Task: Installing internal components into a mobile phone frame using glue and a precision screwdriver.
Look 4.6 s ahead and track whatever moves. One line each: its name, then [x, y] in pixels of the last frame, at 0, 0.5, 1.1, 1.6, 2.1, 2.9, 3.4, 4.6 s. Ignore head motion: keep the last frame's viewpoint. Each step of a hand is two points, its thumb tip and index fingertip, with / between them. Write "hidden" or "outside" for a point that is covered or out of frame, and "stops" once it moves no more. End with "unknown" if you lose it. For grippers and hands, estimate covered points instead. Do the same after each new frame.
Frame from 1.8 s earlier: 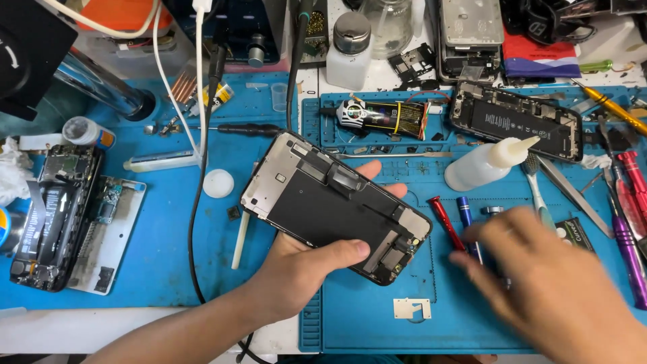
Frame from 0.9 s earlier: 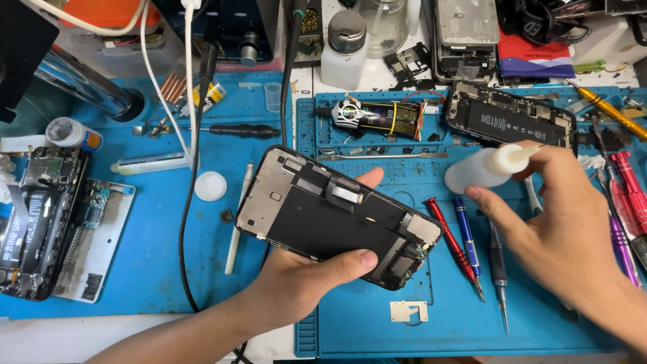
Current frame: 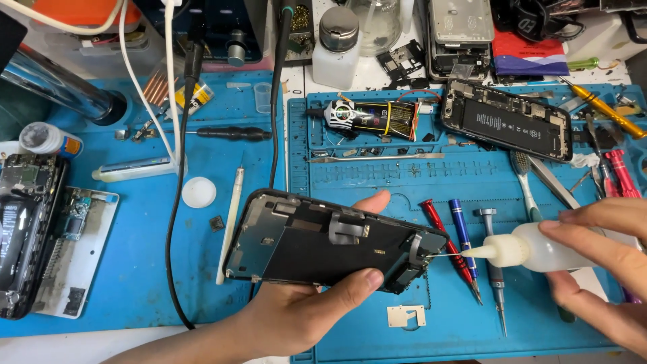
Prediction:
black phone display assembly: [334, 242] [334, 247] [334, 249] [333, 247] [329, 227] [331, 226] [327, 218] [407, 311]
translucent squeeze bottle with needle tip: [541, 249] [550, 257] [546, 266] [560, 269] [579, 212] [474, 163] stops
left hand: [374, 277]/[376, 198] [378, 272]/[377, 194] [379, 272]/[375, 194] [375, 272]/[371, 195] [369, 261]/[360, 184] [360, 253]/[352, 182] [356, 248]/[352, 178] outside/[459, 341]
right hand: [557, 276]/[546, 216] [567, 286]/[552, 225] [566, 298]/[546, 233] [582, 304]/[570, 236] [557, 247]/[579, 193] [466, 196]/[489, 148] [531, 193]/[534, 147] [464, 282]/[445, 263]

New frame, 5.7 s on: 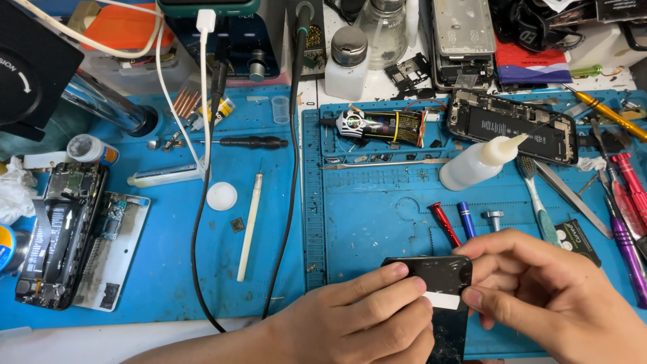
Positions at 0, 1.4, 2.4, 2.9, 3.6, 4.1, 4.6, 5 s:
black phone display assembly: [433, 305] [351, 223] [346, 224] [345, 226] [352, 229] [374, 246] [383, 264] [382, 264]
left hand: [431, 327]/[425, 326] [373, 242]/[332, 244] [376, 245]/[381, 230] [377, 247]/[378, 220] [367, 276]/[381, 244] [397, 273]/[411, 236] [411, 300]/[427, 262] [409, 297]/[418, 253]
right hand: [476, 295]/[454, 255] [453, 279]/[459, 240] [421, 287]/[437, 231] [420, 290]/[436, 233] [487, 223]/[480, 214] [467, 236]/[492, 258] [399, 279]/[423, 239] [412, 260]/[416, 238]

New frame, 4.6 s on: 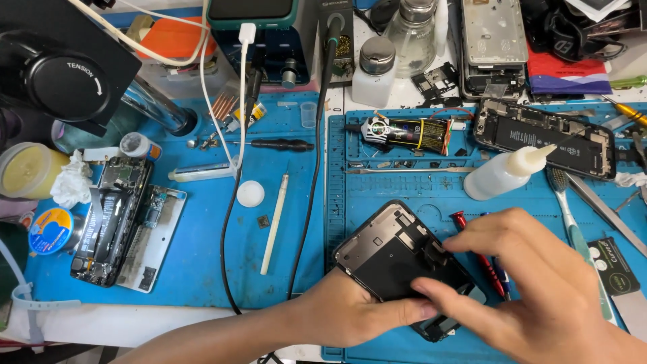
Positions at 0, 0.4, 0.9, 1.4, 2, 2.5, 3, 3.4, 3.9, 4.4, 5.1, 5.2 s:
black phone display assembly: [406, 269] [405, 269] [409, 270] [411, 273] [411, 276] [416, 289] [401, 289] [397, 295] [396, 291] [393, 291] [399, 294] [401, 296]
left hand: [434, 306]/[451, 271] [431, 303]/[442, 261] [433, 304]/[445, 261] [433, 309]/[449, 270] [432, 308]/[446, 259] [434, 320]/[456, 274] [425, 278]/[436, 267] [421, 270]/[431, 267] [419, 269]/[429, 250] [414, 267]/[425, 249] [414, 276]/[427, 268] [412, 276]/[422, 271]
right hand: [422, 285]/[448, 246] [436, 266]/[441, 246] [456, 256]/[446, 252] [455, 263]/[443, 245] [446, 258]/[444, 244] [456, 248]/[437, 260] [449, 258]/[432, 272] [444, 265]/[430, 271] [446, 260]/[437, 271] [448, 258]/[433, 268] [440, 275]/[432, 262] [441, 273]/[438, 263]

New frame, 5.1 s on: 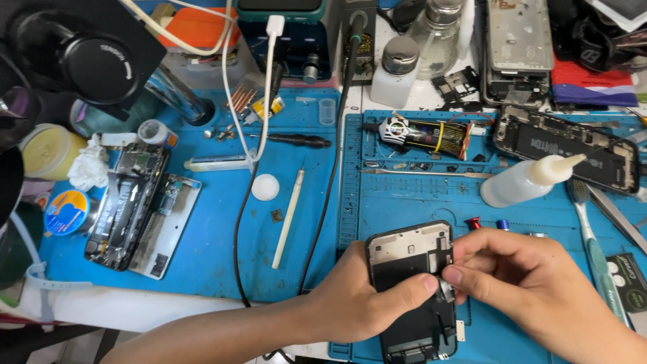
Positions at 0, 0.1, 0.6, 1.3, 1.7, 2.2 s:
black phone display assembly: [412, 294] [414, 296] [429, 296] [432, 301] [431, 303] [425, 301]
left hand: [433, 276]/[444, 269] [431, 275]/[439, 272] [408, 248]/[440, 237] [420, 258]/[439, 257] [422, 263]/[441, 256] [414, 254]/[441, 252]
right hand: [453, 277]/[445, 264] [454, 276]/[450, 266] [465, 276]/[472, 274] [471, 268]/[456, 233] [472, 270]/[454, 229] [481, 268]/[455, 228]

